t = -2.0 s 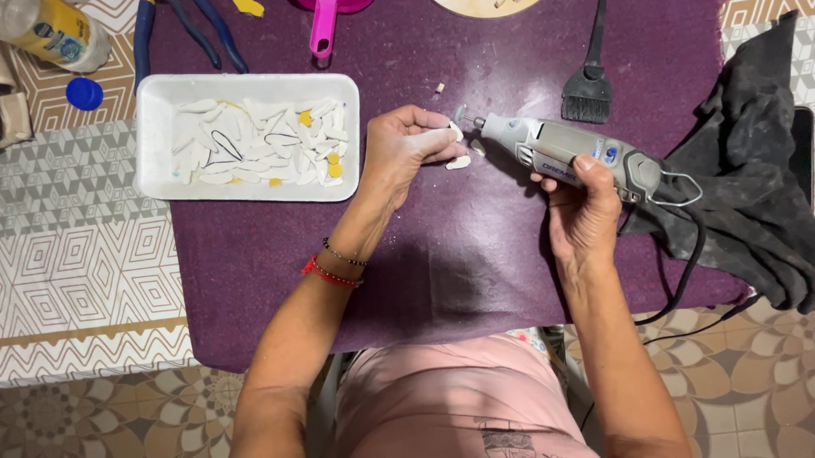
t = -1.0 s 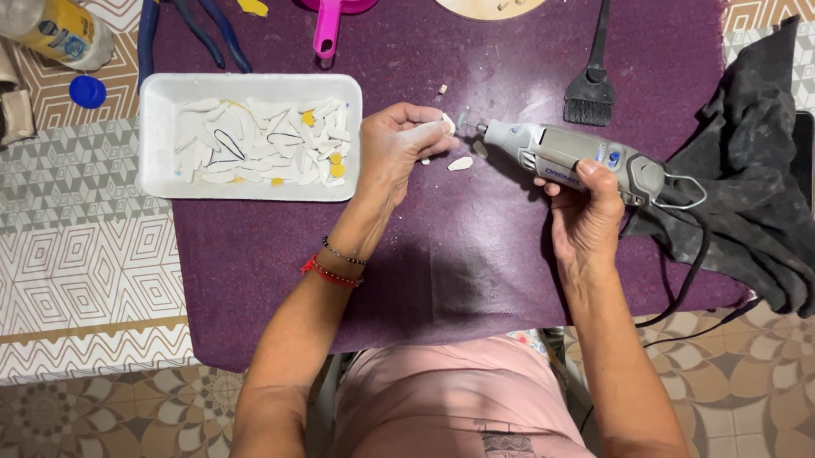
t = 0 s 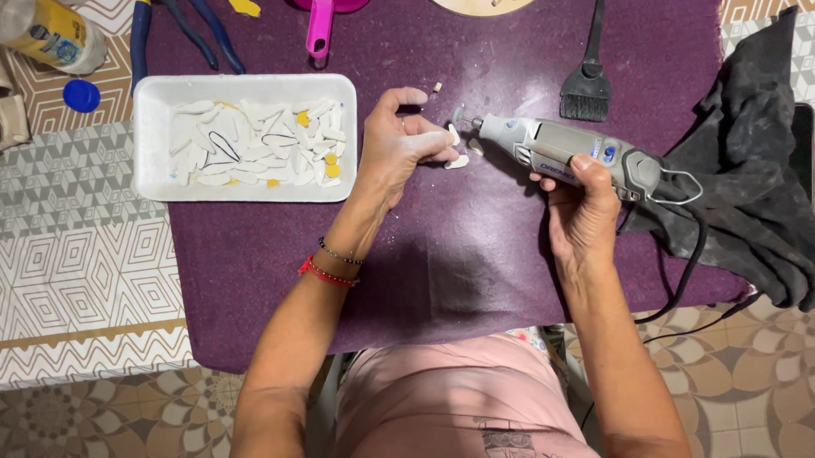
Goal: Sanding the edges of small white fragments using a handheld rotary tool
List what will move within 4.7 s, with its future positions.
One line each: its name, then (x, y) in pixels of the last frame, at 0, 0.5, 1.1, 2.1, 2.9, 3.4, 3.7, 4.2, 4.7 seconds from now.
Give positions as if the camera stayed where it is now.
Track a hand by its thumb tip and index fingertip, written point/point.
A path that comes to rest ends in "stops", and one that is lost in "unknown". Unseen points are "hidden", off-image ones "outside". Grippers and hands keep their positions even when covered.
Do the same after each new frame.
left hand: (450, 140)/(427, 98) (449, 141)/(423, 98) (449, 142)/(422, 99) (448, 133)/(447, 119) (449, 134)/(443, 123) stops

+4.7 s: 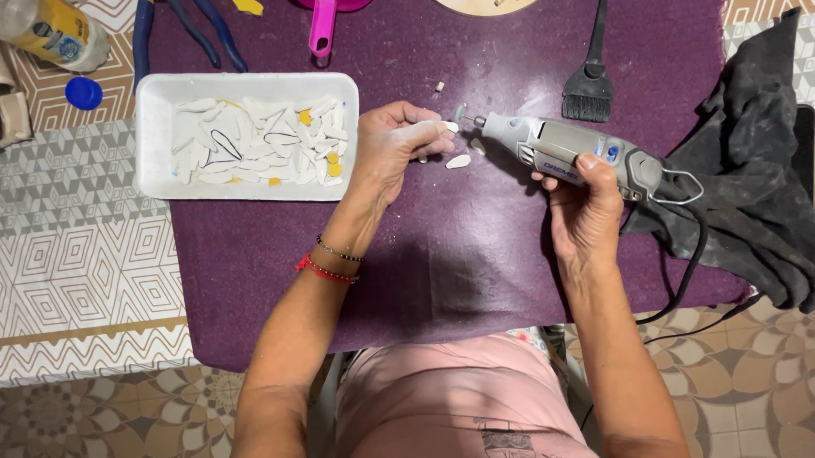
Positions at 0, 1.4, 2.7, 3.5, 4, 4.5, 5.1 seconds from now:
left hand: (445, 128)/(441, 119) (446, 128)/(447, 112) (462, 133)/(458, 123) stops

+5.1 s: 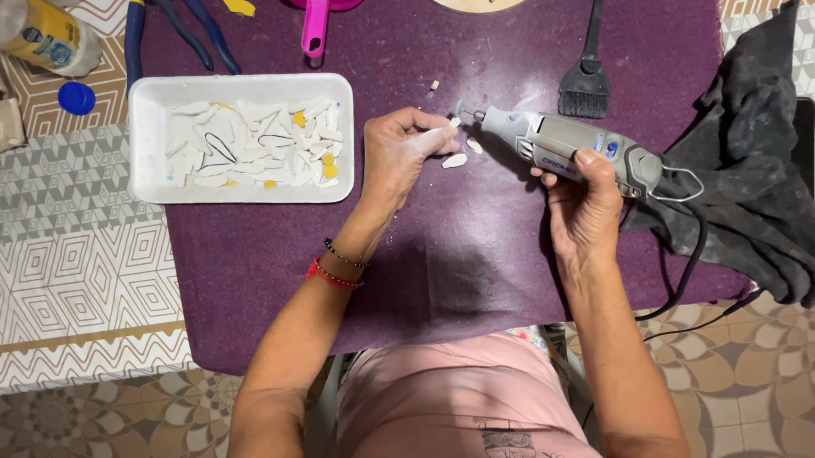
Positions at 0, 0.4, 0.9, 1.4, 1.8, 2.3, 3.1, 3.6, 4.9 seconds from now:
left hand: (455, 130)/(450, 120) (455, 132)/(450, 121) (456, 128)/(449, 117) (456, 128)/(448, 116) (455, 128)/(448, 116) (454, 125)/(453, 104) (460, 132)/(433, 105) (459, 134)/(427, 105) (455, 135)/(419, 102)
right hand: (578, 153)/(576, 150) (577, 152)/(575, 150) (580, 152)/(577, 148) (579, 152)/(578, 149) (580, 152)/(579, 149) (598, 147)/(590, 140) (585, 152)/(582, 144) (579, 155)/(575, 150) (581, 158)/(574, 150)

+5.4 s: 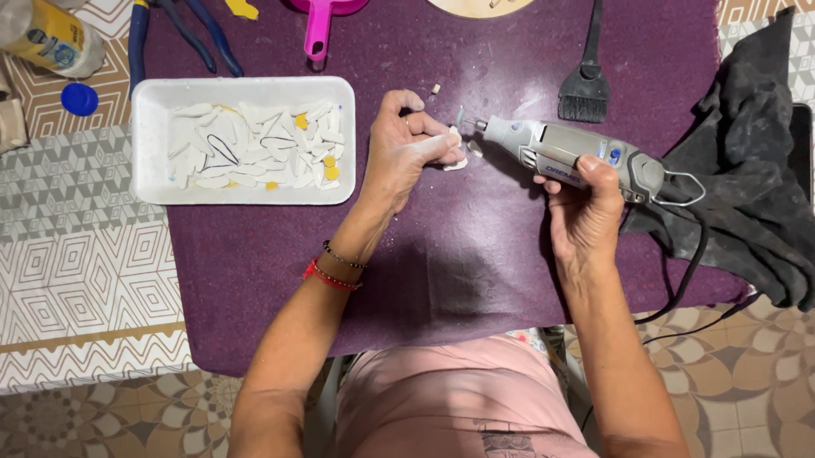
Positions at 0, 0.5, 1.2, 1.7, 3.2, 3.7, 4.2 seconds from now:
small white petal-shaped fragment: (455, 135) (455, 137) (456, 138) (454, 123) (446, 128) (444, 114) (445, 110)
left hand: (457, 138)/(422, 105) (457, 138)/(422, 106) (457, 140)/(424, 106) (454, 124)/(452, 108) (441, 127)/(437, 114) (438, 116)/(438, 107) (423, 105)/(435, 88)
right hand: (582, 159)/(574, 152) (577, 160)/(569, 151) (575, 162)/(568, 152) (602, 154)/(593, 145) (587, 163)/(576, 149) (607, 150)/(594, 139) (608, 151)/(595, 138)

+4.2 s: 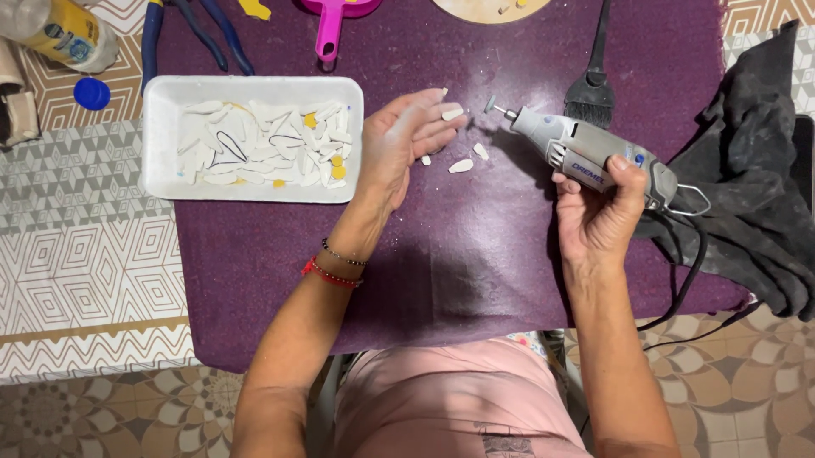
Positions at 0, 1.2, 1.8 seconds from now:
gray Dremel rotary tool: (591, 154) (615, 138) (602, 143)
small white petal-shaped fragment: (452, 113) (437, 145) (437, 145)
left hand: (431, 107)/(443, 91) (439, 100)/(450, 93) (404, 156)/(426, 133)
right hand: (612, 157)/(599, 144) (630, 139)/(628, 128) (626, 144)/(621, 128)

